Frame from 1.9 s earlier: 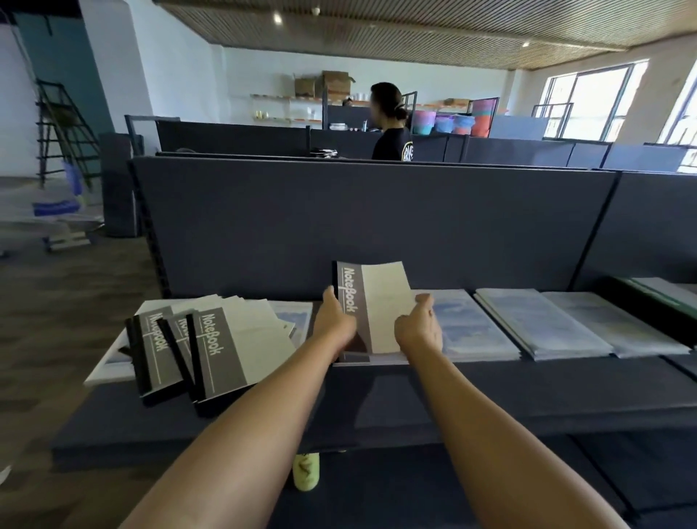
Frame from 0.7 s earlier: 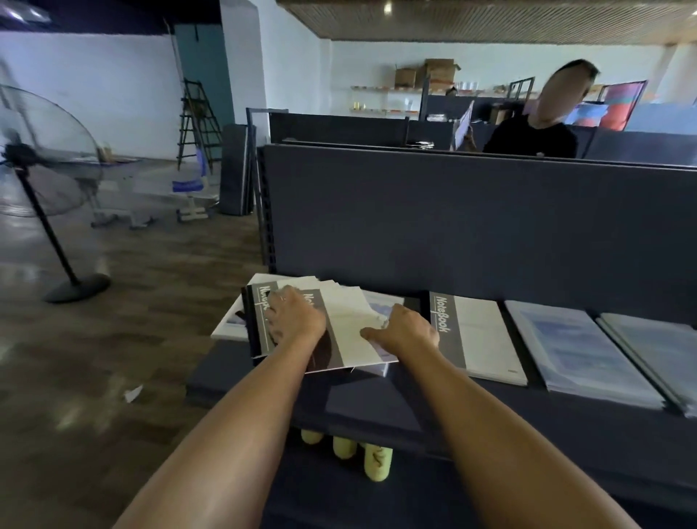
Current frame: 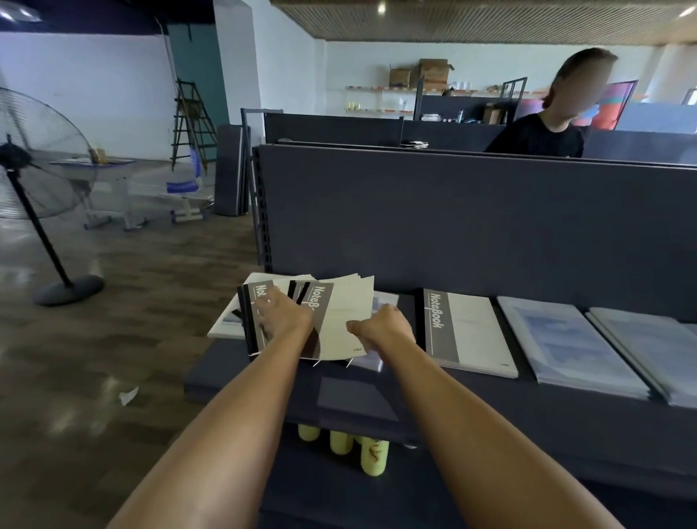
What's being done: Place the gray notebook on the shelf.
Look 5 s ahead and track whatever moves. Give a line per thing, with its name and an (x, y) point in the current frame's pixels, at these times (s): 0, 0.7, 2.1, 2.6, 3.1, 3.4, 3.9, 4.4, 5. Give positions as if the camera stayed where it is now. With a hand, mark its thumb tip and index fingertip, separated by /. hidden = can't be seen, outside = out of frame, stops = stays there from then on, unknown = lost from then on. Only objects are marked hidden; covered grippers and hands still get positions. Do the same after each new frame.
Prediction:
bunch of gray notebooks: (335, 316) (446, 308) (467, 328) (467, 328) (467, 328) (467, 328) (467, 328) (467, 328) hidden
bunch of gray notebooks: (256, 314) (256, 314) (256, 314) (297, 311) (306, 315) (312, 299) (324, 311) (372, 285) (474, 288)
left hand: (299, 312)/(275, 294) (423, 305)/(408, 285) (372, 307)/(369, 287) (263, 325)/(245, 301) (280, 320)/(249, 302) (285, 318)/(253, 285) (306, 305)/(285, 306) (347, 279)/(340, 273) (441, 323)/(438, 296)
right hand: (351, 323)/(370, 323) (485, 317)/(496, 319) (459, 326)/(455, 306) (357, 314)/(364, 301) (364, 312)/(366, 301) (370, 303)/(368, 301) (385, 306)/(382, 302) (408, 299)/(409, 300) (504, 334)/(501, 312)

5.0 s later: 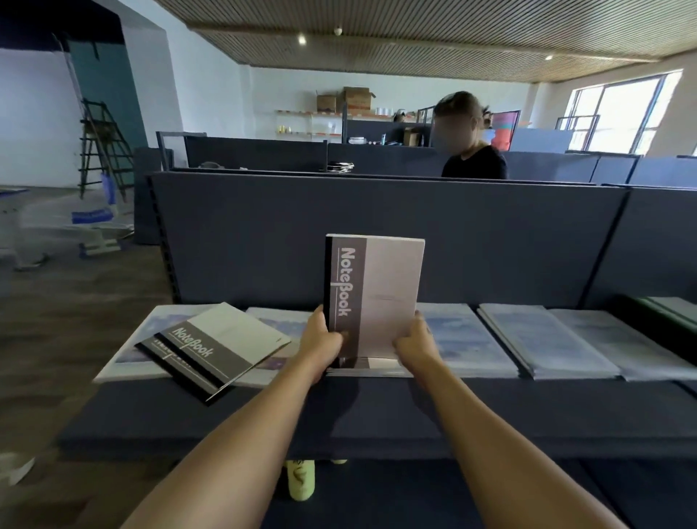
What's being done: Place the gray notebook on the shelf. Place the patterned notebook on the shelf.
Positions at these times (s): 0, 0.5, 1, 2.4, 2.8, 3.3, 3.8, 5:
bunch of gray notebooks: (374, 298) (368, 329) (386, 335) (386, 335) hidden hidden hidden hidden
bunch of gray notebooks: (216, 345) (216, 345) (212, 339) (331, 301) (371, 324) (372, 330) stops
patterned notebook: (281, 336) (281, 336) (281, 336) (281, 336) (281, 336) (255, 344) (254, 334) (281, 337)
patterned notebook: (142, 344) (142, 344) (142, 344) (142, 344) (142, 344) (142, 344) (142, 344) (166, 310)
left hand: (346, 334)/(343, 309) (300, 327)/(299, 307) (251, 351)/(243, 347) (303, 315)/(279, 284) (357, 348)/(347, 317) (266, 347)/(241, 322) (237, 332)/(227, 330) (128, 306)/(123, 314)
right hand: (401, 337)/(400, 318) (397, 342)/(400, 329) (310, 325)/(306, 313) (360, 318)/(363, 303) (398, 334)/(411, 319) (322, 340)/(306, 323) (241, 366)/(272, 354) (247, 376)/(254, 353)

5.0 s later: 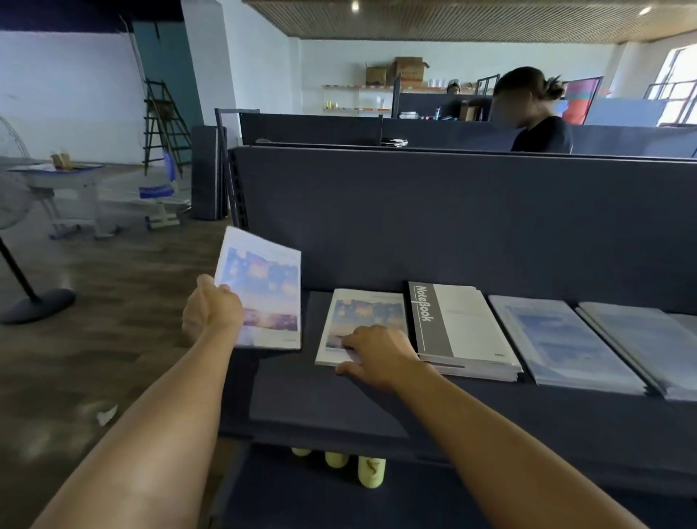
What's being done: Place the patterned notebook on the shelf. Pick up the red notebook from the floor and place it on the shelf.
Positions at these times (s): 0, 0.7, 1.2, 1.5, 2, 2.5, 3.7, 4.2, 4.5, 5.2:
patterned notebook: (259, 291) (365, 320) (349, 318) (347, 319) stops
left hand: (215, 283)/(211, 291) (330, 325)/(320, 319) (315, 323)/(287, 307) (321, 328)/(311, 314) (380, 310)/(387, 284) (421, 320)/(401, 305) (453, 369)/(447, 318) (475, 357)/(453, 311) (452, 331)/(434, 310) outside
right hand: (332, 363)/(336, 339) (350, 367)/(356, 333) (347, 363)/(337, 329) (346, 359)/(355, 330) (432, 304)/(425, 298) (500, 334)/(506, 325) (483, 373)/(483, 324) (475, 334)/(485, 309) (467, 328)/(469, 314) outside/(392, 492)

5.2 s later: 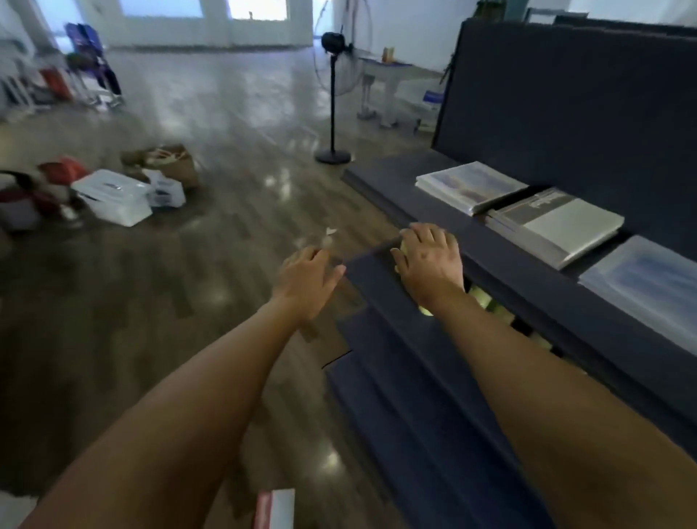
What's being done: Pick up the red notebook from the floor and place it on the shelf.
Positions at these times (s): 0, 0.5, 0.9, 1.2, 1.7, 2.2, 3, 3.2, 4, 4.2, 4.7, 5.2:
red notebook: (274, 510) (274, 510) (274, 510) (274, 510) (274, 510) (268, 526) (264, 508) (261, 490) (370, 433) (468, 488) hidden hidden
left hand: (342, 263)/(331, 254) (231, 428)/(225, 416) outside/(233, 513) outside outside/(255, 524) outside/(252, 524) (247, 517)/(247, 515) (243, 499)/(242, 500) (343, 424)/(351, 406) (413, 467)/(422, 431) outside unknown
right hand: (398, 246)/(405, 231) (288, 397)/(290, 377) (304, 477)/(299, 466) (301, 505)/(295, 495) outside/(289, 524) outside/(281, 514) outside/(266, 507) outside/(263, 493) (344, 475)/(360, 418) outside/(448, 462) outside unknown

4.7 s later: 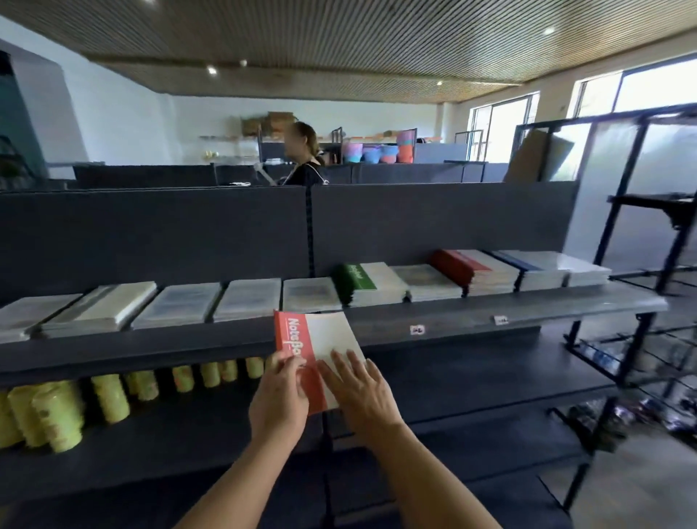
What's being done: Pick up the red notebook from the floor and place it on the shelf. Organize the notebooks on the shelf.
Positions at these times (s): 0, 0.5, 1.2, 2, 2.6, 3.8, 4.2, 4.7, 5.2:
red notebook: (318, 358) (469, 285) (496, 257) (482, 260) stops
left hand: (289, 380)/(298, 358) (450, 304)/(453, 289) (505, 268)/(486, 259) (492, 272)/(470, 259) (500, 257)/(472, 249) (550, 278)/(528, 257) (542, 277)/(518, 261) (522, 267)/(496, 253) (486, 287)/(467, 259)
right hand: (338, 395)/(318, 355) (487, 312)/(469, 283) (510, 280)/(502, 258) (494, 273)/(484, 259) (499, 266)/(495, 251) (562, 263)/(555, 252) (542, 263)/(541, 256) (525, 259)/(517, 252) (499, 278)/(489, 261)

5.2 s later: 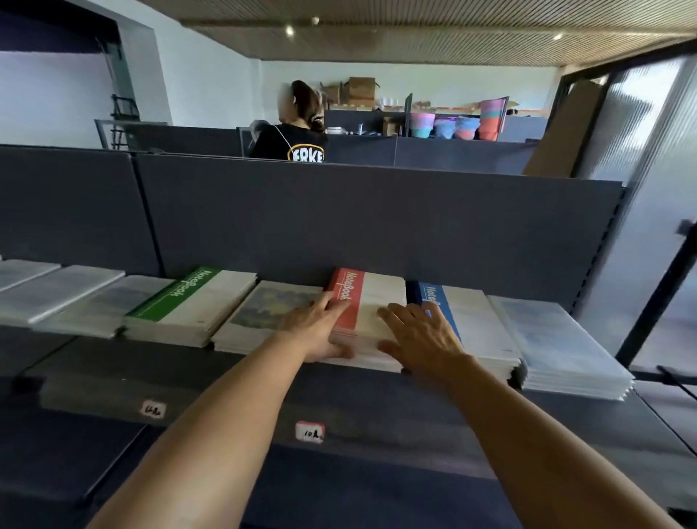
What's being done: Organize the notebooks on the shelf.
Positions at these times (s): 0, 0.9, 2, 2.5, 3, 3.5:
left hand: (351, 351)/(347, 295) (258, 352)/(257, 313) (171, 339)/(173, 284) (171, 342)/(174, 284) (166, 338)/(169, 275) (68, 338)/(76, 303)
right hand: (374, 342)/(380, 306) (283, 361)/(280, 343) (181, 332)/(217, 293) (176, 337)/(223, 289) (161, 317)/(220, 283) (94, 313)/(112, 293)

